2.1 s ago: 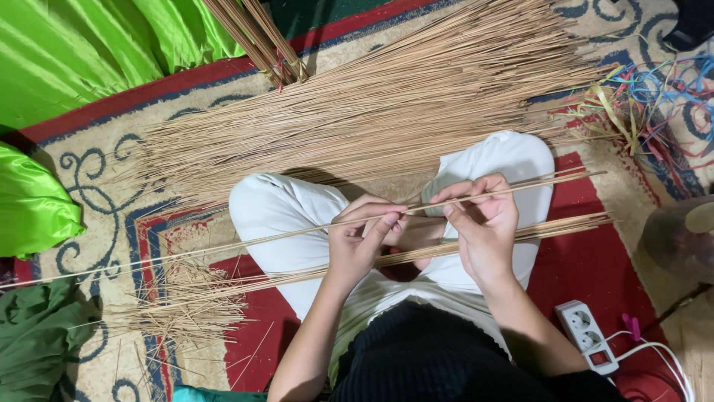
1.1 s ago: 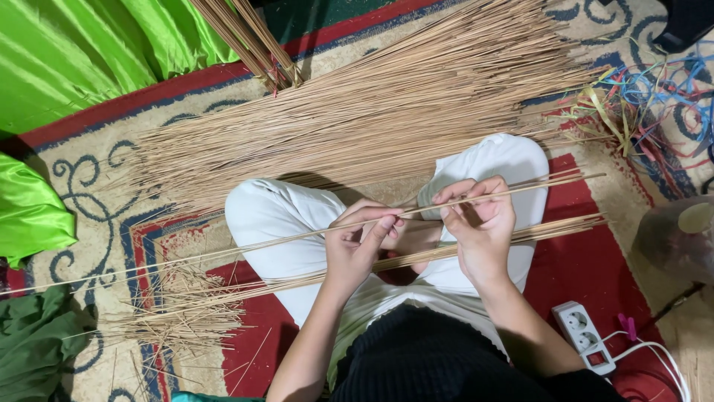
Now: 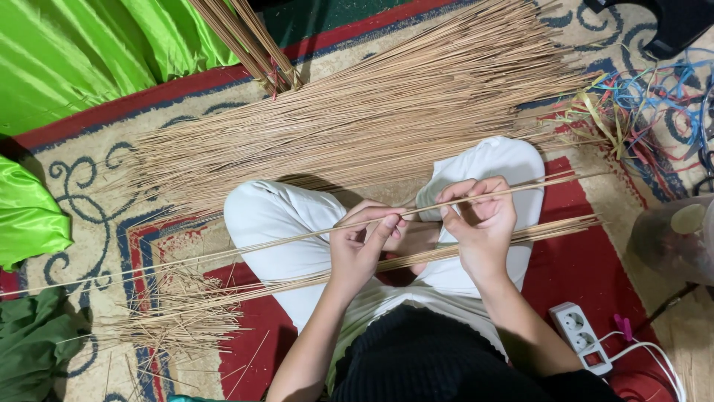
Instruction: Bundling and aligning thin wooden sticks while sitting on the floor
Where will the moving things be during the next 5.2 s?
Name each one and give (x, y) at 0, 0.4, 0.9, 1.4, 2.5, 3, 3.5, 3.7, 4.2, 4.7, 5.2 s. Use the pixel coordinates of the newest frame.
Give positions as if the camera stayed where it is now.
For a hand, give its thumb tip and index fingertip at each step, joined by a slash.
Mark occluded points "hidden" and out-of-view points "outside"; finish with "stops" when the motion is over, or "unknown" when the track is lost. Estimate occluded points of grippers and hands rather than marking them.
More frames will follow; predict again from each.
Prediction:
thin wooden stick: (308, 233) (310, 234) (309, 230) (309, 233) (303, 221) (297, 220) (296, 218) (296, 216) (315, 187) (351, 177) (359, 186)
left hand: (398, 217)/(406, 211) (404, 218)/(411, 212) (393, 214)/(401, 208) (395, 214)/(403, 208) (371, 206)/(382, 202) (397, 213)/(389, 200) (377, 203)/(378, 205) (371, 199)/(375, 201) (317, 180)/(326, 187) (270, 182)/(216, 196) (332, 192)/(329, 185)
right hand: (439, 207)/(478, 197) (448, 204)/(480, 198) (439, 206)/(466, 200) (435, 205)/(468, 198) (471, 183)/(475, 185) (477, 183)/(477, 186) (462, 195)/(454, 197) (475, 188)/(456, 190) (536, 158)/(526, 154) (553, 161)/(591, 163) (533, 178)/(535, 171)

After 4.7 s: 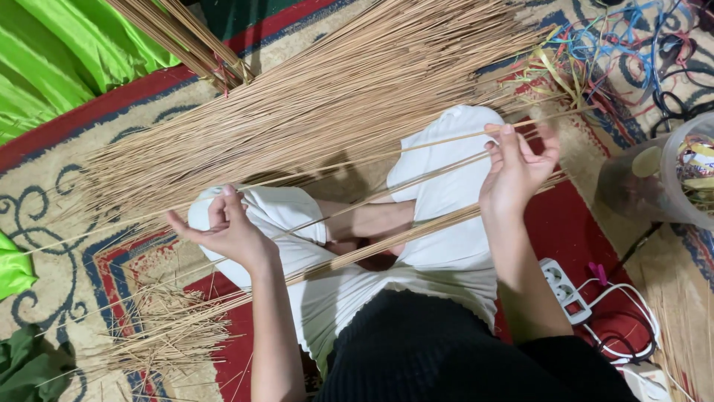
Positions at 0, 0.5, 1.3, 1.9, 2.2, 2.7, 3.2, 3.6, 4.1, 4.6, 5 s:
thin wooden stick: (307, 172) (322, 179) (303, 221) hidden hidden hidden hidden hidden hidden hidden hidden
thin wooden stick: hidden hidden hidden hidden hidden hidden (350, 137) (341, 140) (318, 179) (319, 194) (313, 197)
left hand: (225, 189)/(170, 211) (294, 189)/(290, 183) (318, 220)/(318, 216) (328, 175)/(325, 163) (324, 170)/(322, 163) (313, 171)/(322, 172) (320, 162)/(321, 160) (307, 154)/(297, 151) (252, 192)/(202, 193) (346, 190)/(334, 183) (347, 193)/(333, 184)
right hand: (505, 128)/(542, 125) (494, 146)/(495, 139) (480, 162)/(475, 159) (411, 139)/(407, 139) (407, 131)/(404, 135) (406, 131)/(404, 139) (401, 112)/(398, 112) (441, 110)/(442, 107) (488, 156)/(501, 143) (462, 166)/(471, 154) (454, 171)/(463, 164)

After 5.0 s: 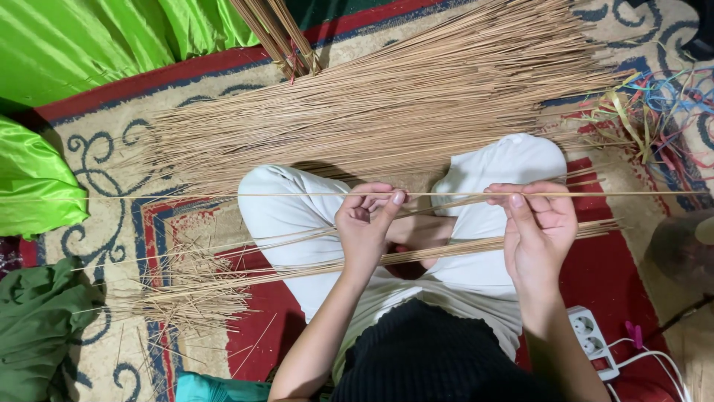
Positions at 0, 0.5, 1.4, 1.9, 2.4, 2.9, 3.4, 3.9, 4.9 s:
thin wooden stick: (368, 194) (352, 195) (347, 196) (350, 196) (359, 195) (353, 204) (369, 174) (374, 198) (400, 210)
left hand: (403, 197)/(390, 186) (405, 201)/(393, 187) (398, 201)/(386, 192) (396, 203)/(385, 193) (392, 198)/(379, 191) (405, 205)/(372, 204) (310, 177)/(275, 164) (383, 190)/(373, 200) (407, 207)/(404, 209)
right hand: (517, 196)/(528, 192) (518, 198)/(527, 192) (510, 200)/(520, 194) (507, 194)/(519, 187) (512, 191)/(525, 185) (505, 193)/(518, 188) (546, 180)/(567, 168) (560, 174)/(657, 188) (446, 199)/(470, 202)

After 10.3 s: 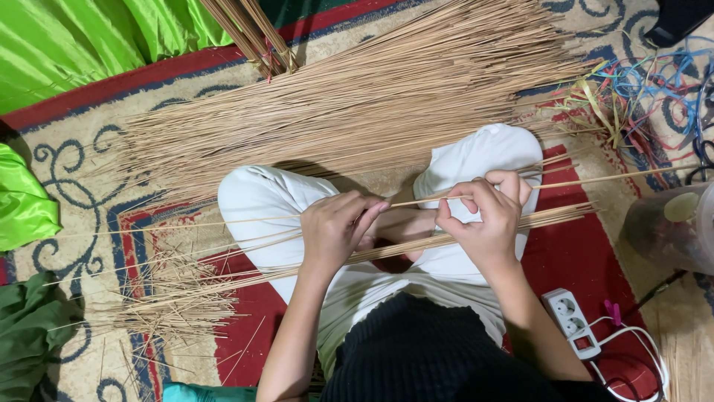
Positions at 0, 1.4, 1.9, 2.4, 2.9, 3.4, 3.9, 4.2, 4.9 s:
left hand: (381, 206)/(378, 208) (379, 209)/(370, 213) (380, 209)/(369, 213) (385, 209)/(376, 213) (379, 207)/(369, 211) (352, 197)/(340, 205) (390, 209)/(382, 213) stops
right hand: (442, 198)/(451, 197) (441, 196)/(451, 198) (448, 198)/(452, 199) (441, 201)/(457, 202) (453, 198)/(451, 199) (487, 185)/(496, 186) (439, 199)/(460, 201) (434, 200)/(440, 206) (431, 204)/(437, 210)

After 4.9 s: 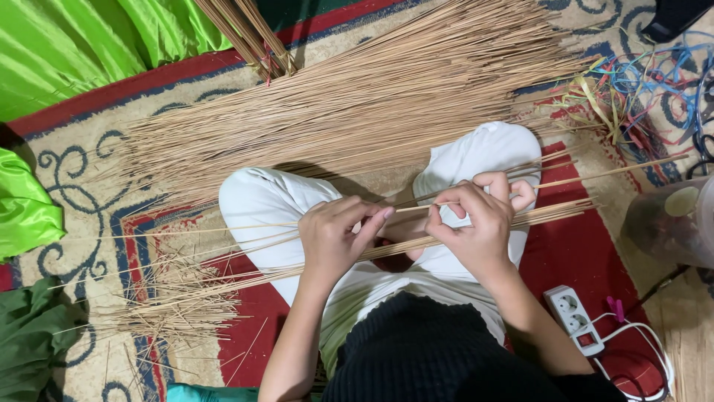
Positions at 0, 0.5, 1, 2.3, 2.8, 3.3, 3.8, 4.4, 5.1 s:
thin wooden stick: (374, 213) (375, 213) (369, 214) (330, 206) (330, 216) (329, 221) (308, 207) (300, 221) (298, 223)
left hand: (387, 211)/(381, 217) (388, 211)/(382, 219) (387, 214)/(380, 220) (356, 196)/(343, 205) (382, 208)/(374, 213) (385, 211)/(381, 219) (352, 199)/(338, 204) (384, 205)/(376, 208) (387, 210)/(379, 213)
right hand: (429, 203)/(434, 209) (436, 202)/(437, 207) (436, 202)/(436, 209) (475, 177)/(494, 180) (454, 190)/(471, 188) (435, 201)/(444, 203) (480, 184)/(494, 178) (446, 190)/(460, 189) (434, 201)/(449, 201)

